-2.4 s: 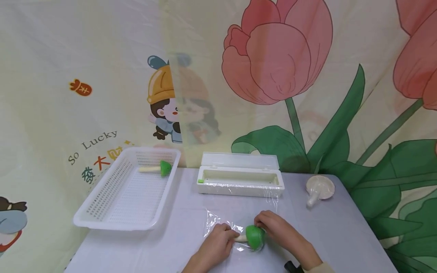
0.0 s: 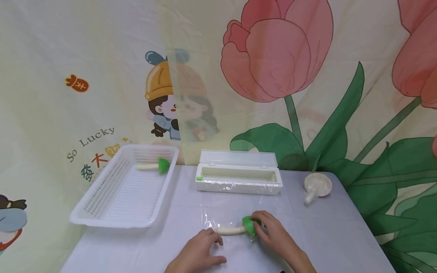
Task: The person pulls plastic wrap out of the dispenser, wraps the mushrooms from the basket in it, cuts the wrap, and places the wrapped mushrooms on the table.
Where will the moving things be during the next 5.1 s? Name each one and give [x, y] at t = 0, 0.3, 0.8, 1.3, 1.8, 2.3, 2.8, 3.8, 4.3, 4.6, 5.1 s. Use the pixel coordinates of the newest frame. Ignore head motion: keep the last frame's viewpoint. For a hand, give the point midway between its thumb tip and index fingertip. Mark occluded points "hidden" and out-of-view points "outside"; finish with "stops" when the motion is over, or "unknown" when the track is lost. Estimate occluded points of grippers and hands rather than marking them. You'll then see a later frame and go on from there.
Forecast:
green-capped toy mushroom: [240, 228] [242, 229] [242, 229] [243, 229] [240, 227] [243, 224] [239, 218] [239, 216] [237, 210] [238, 204] [236, 205]
clear plastic wrap sheet: [238, 222] [239, 221] [239, 222] [240, 220] [238, 218] [237, 217] [236, 213] [236, 211] [235, 207] [234, 202] [231, 203]
left hand: [222, 255] [217, 267] [216, 255] [216, 236] [224, 212] [231, 231] [227, 222] [224, 217] [223, 213] [220, 207] [218, 206]
right hand: [250, 223] [251, 225] [251, 225] [250, 225] [249, 222] [252, 215] [249, 211] [253, 202] [243, 205] [241, 201] [242, 201]

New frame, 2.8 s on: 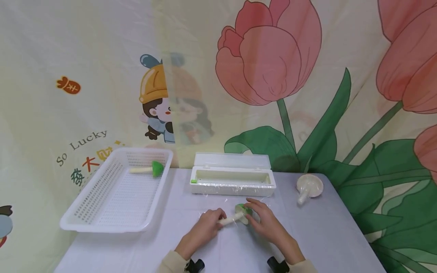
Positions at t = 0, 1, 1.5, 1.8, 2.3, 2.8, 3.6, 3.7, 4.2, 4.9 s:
green-capped toy mushroom: [236, 217] [236, 215] [234, 209] [235, 203] [233, 204] [230, 206] stops
clear plastic wrap sheet: [234, 212] [233, 210] [232, 206] [231, 202] [228, 203] [225, 204] [233, 207] stops
left hand: [223, 224] [219, 220] [218, 215] [215, 209] [213, 209] [199, 197] [198, 180] stops
right hand: [244, 212] [248, 203] [238, 207] [236, 203] [236, 203] [234, 202] [206, 181] [202, 179] [194, 181] [196, 182]

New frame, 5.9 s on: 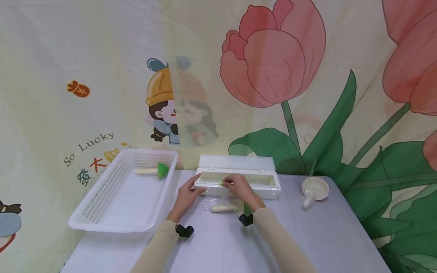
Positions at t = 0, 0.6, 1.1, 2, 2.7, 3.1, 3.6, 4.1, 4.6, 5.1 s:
green-capped toy mushroom: [233, 208] [233, 208] [233, 208] [233, 208] [233, 208] [233, 208] [233, 208] [239, 207] [240, 213] [242, 222]
clear plastic wrap sheet: [231, 206] [231, 206] [231, 206] [231, 206] [231, 206] [231, 206] [231, 206] [238, 205] [238, 210] [241, 215]
green slide cutter: [223, 184] [219, 183] [228, 184] [248, 185] [268, 186] [273, 186] [277, 186] stops
left hand: [201, 182] [207, 185] [207, 186] [206, 186] [206, 187] [206, 186] [204, 184] [222, 209] [224, 222] [225, 231]
right hand: [220, 185] [216, 185] [225, 186] [248, 187] [267, 187] [274, 187] [277, 186] [248, 206] [244, 213] [244, 220]

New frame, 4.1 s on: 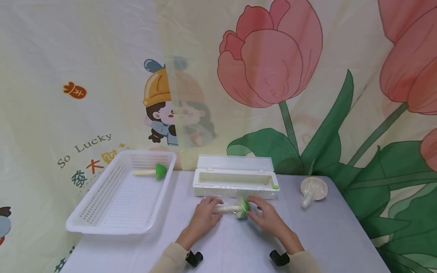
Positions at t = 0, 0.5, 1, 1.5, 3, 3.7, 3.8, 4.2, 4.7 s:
green-capped toy mushroom: [236, 209] [238, 215] [239, 225] [236, 230] [230, 221] [230, 219] [230, 217] [229, 217] [228, 213]
clear plastic wrap sheet: [234, 207] [235, 212] [237, 218] [234, 225] [229, 219] [229, 219] [228, 217] [228, 217] [228, 213]
left hand: [220, 210] [222, 223] [223, 232] [218, 234] [211, 228] [210, 223] [209, 223] [206, 221] [205, 218]
right hand: [247, 206] [242, 214] [243, 221] [247, 221] [242, 222] [242, 216] [241, 215] [241, 217] [245, 212]

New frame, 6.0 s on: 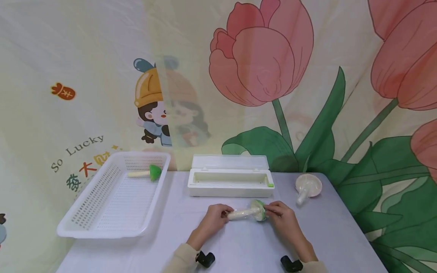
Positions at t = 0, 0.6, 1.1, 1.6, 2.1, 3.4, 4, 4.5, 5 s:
green-capped toy mushroom: [251, 212] [271, 215] [291, 218] [303, 219] [310, 216] [316, 203] [310, 206] [317, 205] [317, 205]
clear plastic wrap sheet: [249, 212] [270, 215] [289, 218] [301, 218] [308, 216] [314, 203] [308, 206] [317, 205] [317, 205]
left hand: [229, 217] [250, 220] [267, 223] [279, 225] [288, 222] [298, 214] [266, 200] [225, 185] [202, 185]
right hand: [264, 211] [287, 215] [306, 217] [320, 218] [328, 214] [332, 201] [316, 193] [282, 182] [269, 182]

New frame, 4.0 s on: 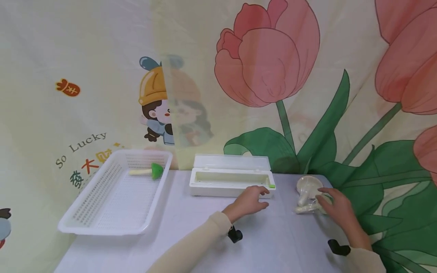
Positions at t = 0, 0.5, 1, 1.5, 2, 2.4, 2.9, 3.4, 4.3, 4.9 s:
clear plastic wrap sheet: hidden hidden hidden [234, 181] [232, 179] [229, 177] [230, 175] [230, 174] [214, 183] [217, 192]
left hand: [268, 201] [227, 184] [204, 184] [204, 183] [204, 177] [204, 178] [204, 173] [208, 172] [206, 184] [206, 201]
right hand: [317, 194] [284, 184] [271, 183] [266, 183] [256, 184] [250, 181] [251, 182] [252, 178] [219, 190] [221, 196]

